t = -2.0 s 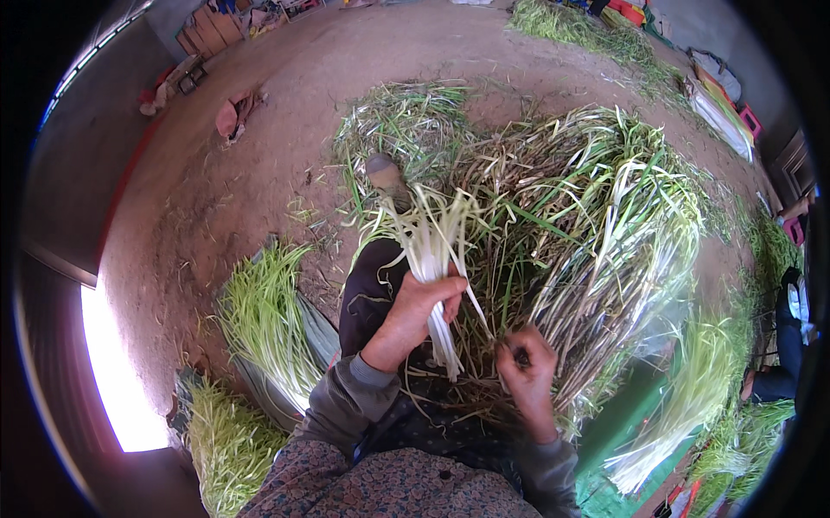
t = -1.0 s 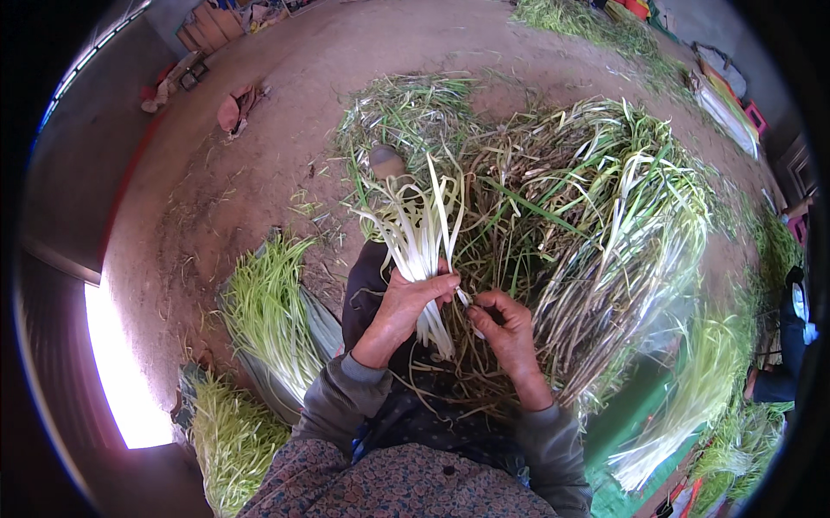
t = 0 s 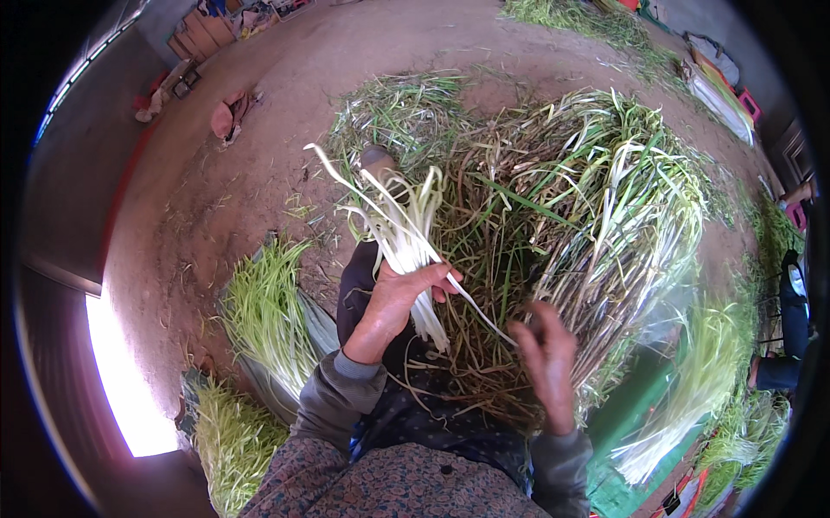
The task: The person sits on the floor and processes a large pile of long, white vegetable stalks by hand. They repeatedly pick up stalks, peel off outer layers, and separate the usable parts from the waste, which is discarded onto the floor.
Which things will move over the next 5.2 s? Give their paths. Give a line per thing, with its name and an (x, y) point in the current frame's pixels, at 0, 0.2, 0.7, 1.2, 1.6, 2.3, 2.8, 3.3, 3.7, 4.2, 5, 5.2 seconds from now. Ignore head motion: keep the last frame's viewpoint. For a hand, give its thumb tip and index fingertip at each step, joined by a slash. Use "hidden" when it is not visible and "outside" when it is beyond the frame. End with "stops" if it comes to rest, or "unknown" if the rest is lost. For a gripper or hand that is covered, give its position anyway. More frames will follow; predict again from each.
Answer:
bunch of peeled white stalks: (411, 262) (416, 265) (423, 265) (402, 252) (437, 280) (391, 249) (396, 271) (389, 269) (449, 327) (460, 285) (421, 267) (418, 274)
thin white stalk: (425, 246) (402, 209) (427, 239) (415, 242) (438, 234) hidden hidden hidden hidden hidden hidden hidden
white stalk with long green leaves: hidden hidden hidden hidden hidden hidden hidden hidden (602, 228) (508, 268) (444, 232) (449, 235)
left hand: (442, 265)/(446, 262) (449, 271)/(452, 269) (454, 278)/(458, 271) (430, 251)/(436, 249) (462, 291)/(466, 283) (401, 222)/(412, 229) (393, 235)/(414, 228) (377, 238)/(417, 222) (463, 341)/(468, 351) (493, 302)/(492, 297) (441, 262)/(440, 264) (444, 275)/(442, 275)
right hand: (518, 325)/(528, 309) (468, 306)/(473, 297) (482, 319)/(480, 321) (551, 365)/(557, 358) (477, 331)/(480, 325) (598, 385)/(598, 379) (498, 350)/(497, 331) (569, 339)/(570, 328) (572, 303)/(575, 305) (488, 374)/(498, 366) (554, 383)/(552, 385) (484, 335)/(493, 309)

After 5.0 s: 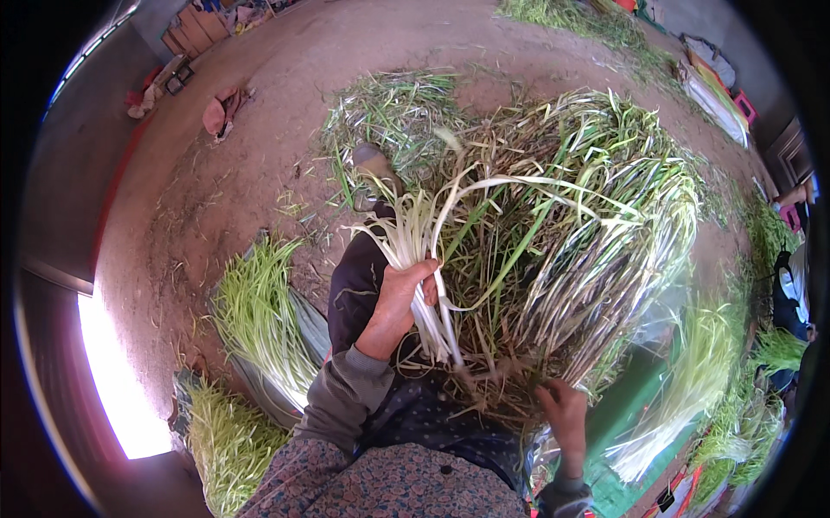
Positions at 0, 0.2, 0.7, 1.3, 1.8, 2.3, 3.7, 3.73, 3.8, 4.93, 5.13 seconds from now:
bunch of peeled white stalks: (415, 265) (412, 273) (390, 269) (398, 277) (350, 267) (374, 285) (469, 274) (469, 274) (469, 277) (479, 291) (466, 274)
white stalk with long green leaves: (438, 231) (444, 234) (411, 234) (434, 240) (355, 228) (400, 237) hidden hidden hidden hidden hidden
thick white stalk with long leaves: hidden hidden hidden hidden hidden hidden (525, 228) (525, 227) (525, 224) (535, 278) (512, 265)
left hand: (436, 260)/(435, 263) (439, 274)/(437, 273) (411, 263)/(415, 266) (418, 285)/(424, 280) (360, 248)/(372, 248) (400, 282)/(407, 270) (499, 303)/(494, 296) (499, 303)/(494, 296) (500, 303)/(494, 295) (503, 311)/(503, 313) (491, 291)/(492, 289)
right hand: (548, 382)/(547, 384) (480, 335)/(488, 309) (499, 357)/(497, 334) (442, 305)/(448, 274) (560, 389)/(556, 389) (454, 351)/(454, 339) (465, 366)/(480, 360) (464, 365)/(479, 359) (464, 365)/(478, 359) (499, 367)/(502, 359) (461, 416)/(459, 404)

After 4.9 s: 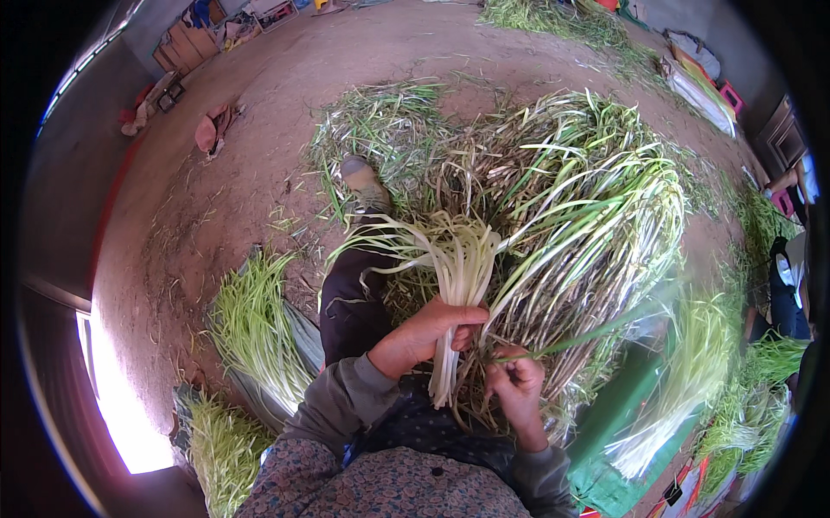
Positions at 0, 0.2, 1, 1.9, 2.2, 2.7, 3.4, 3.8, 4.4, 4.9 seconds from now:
bunch of peeled white stalks: (460, 295) (447, 280) (405, 281) (399, 267) (379, 253) (404, 285) (396, 268) (433, 313) (423, 321) (425, 320)
thick white stalk with long leaves: (515, 280) (493, 269) (451, 235) (422, 213) (395, 206) (426, 215) (414, 204) (465, 238) (472, 261) (468, 264)
left hand: (485, 314)/(485, 316) (473, 294)/(474, 293) (429, 296)/(427, 295) (408, 243)/(416, 246) (385, 226)/(392, 229) (409, 256)/(419, 263) (402, 252)/(416, 238) (451, 330)/(463, 305) (443, 335)/(454, 314) (448, 335)/(453, 326)
right hand: (484, 368)/(487, 360) (452, 419)/(449, 407) (604, 325)/(603, 327) (506, 391)/(502, 396) (632, 416)/(640, 400) (443, 325)/(437, 313) (539, 422)/(546, 402) (488, 336)/(493, 324) (464, 306)/(454, 301) (462, 312)/(465, 316)

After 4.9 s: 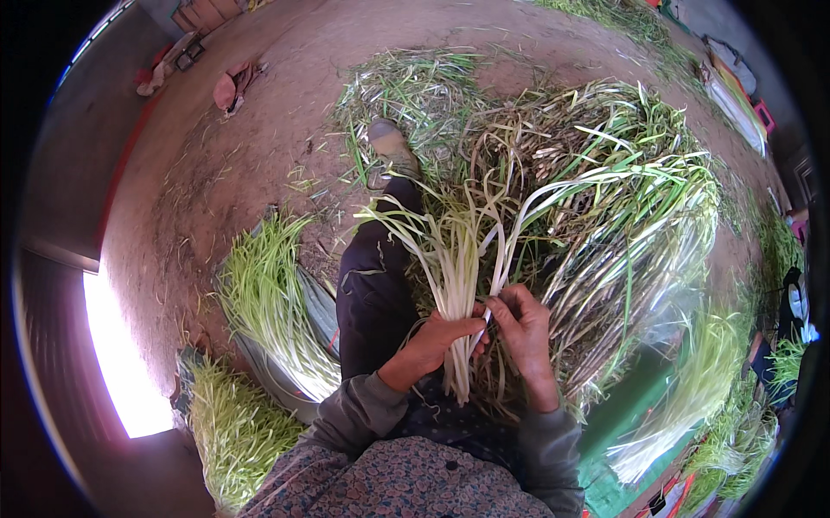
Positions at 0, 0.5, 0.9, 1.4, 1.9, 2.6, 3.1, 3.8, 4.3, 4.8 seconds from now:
bunch of peeled white stalks: (455, 303) (460, 308) (459, 310) (457, 311) (452, 311) (446, 312) (450, 315) (452, 317) (465, 290) (320, 197)
thick white stalk with long leaves: (508, 249) (507, 251) (504, 252) (501, 255) (496, 261) (500, 265) (494, 260) (497, 257) (499, 252) (295, 88)
left hand: (479, 321)/(484, 312) (474, 328)/(487, 313) (475, 332)/(489, 316) (470, 336)/(487, 318) (462, 339)/(482, 311) (455, 340)/(475, 311) (456, 349)/(471, 314) (463, 349)/(480, 317) (482, 304)/(490, 303) (284, 155)/(318, 121)
right hand: (498, 299)/(500, 304) (492, 298)/(492, 291) (485, 306)/(488, 295) (483, 314)/(484, 302) (493, 339)/(495, 335) (475, 352)/(477, 342) (476, 334)/(479, 316) (475, 382)/(475, 379) (477, 404)/(474, 399) (545, 401)/(542, 394)

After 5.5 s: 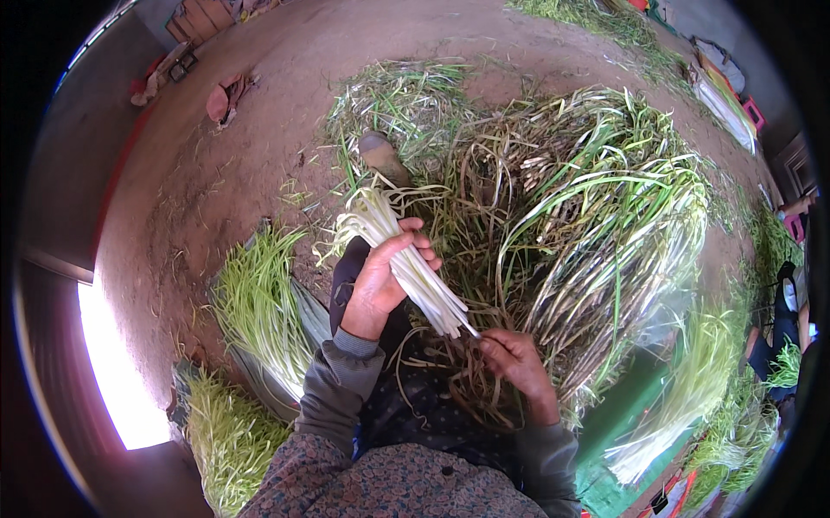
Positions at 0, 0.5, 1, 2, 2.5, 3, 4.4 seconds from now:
bunch of peeled white stalks: (401, 256) (404, 284) (418, 297) (444, 263) (417, 261) (427, 279) (402, 250)
pale stalk with green leaves: hidden hidden hidden (518, 242) (471, 219) (530, 225) hidden
left hand: (410, 233)/(420, 224) (430, 300)/(438, 291) (438, 307)/(454, 291) (475, 285)/(470, 276) (444, 260)/(449, 262) (456, 296)/(455, 291) (421, 230)/(428, 227)
right hand: (490, 336)/(480, 332) (581, 323)/(562, 332) (455, 353)/(456, 350) (491, 291)/(490, 282) (518, 387)/(514, 381) (506, 294)/(499, 284) (580, 305)/(580, 305)

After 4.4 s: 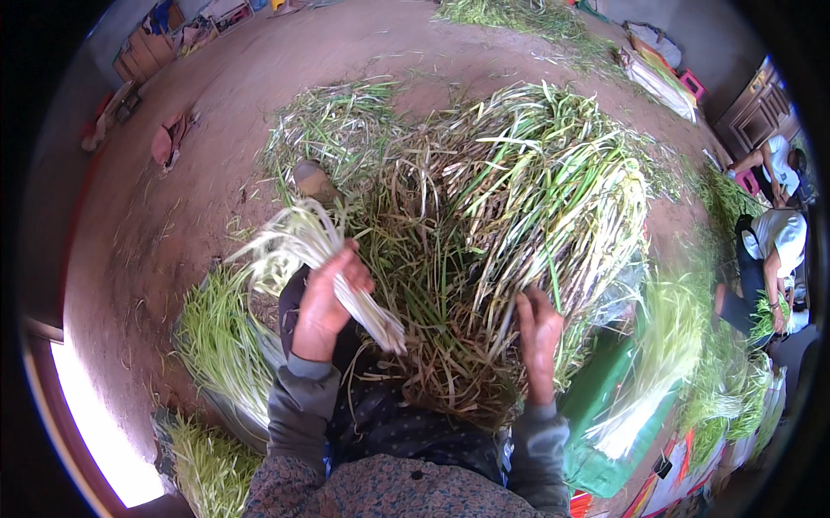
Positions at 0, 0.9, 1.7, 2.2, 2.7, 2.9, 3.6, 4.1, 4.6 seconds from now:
bunch of peeled white stalks: (335, 272) (403, 306) (405, 287) (415, 295) (393, 291) (397, 298) (369, 291) stops
slender white and green stalk: hidden (469, 296) (464, 288) (469, 278) (455, 272) (471, 280) (480, 271) (430, 258) (414, 246)
left hand: (348, 251)/(356, 247) (432, 331)/(429, 324) (429, 307)/(429, 302) (436, 315)/(432, 319) (416, 300)/(418, 302) (421, 314)/(420, 312) (403, 305)/(404, 291) (395, 297)/(398, 291) (379, 278)/(383, 269)
right hand: (521, 298)/(522, 298) (438, 370)/(442, 362) (421, 413)/(422, 405) (430, 348)/(432, 342) (449, 388)/(449, 378) (454, 315)/(449, 305) (465, 281)/(457, 276) (446, 369)/(440, 370) (441, 382)/(442, 363)

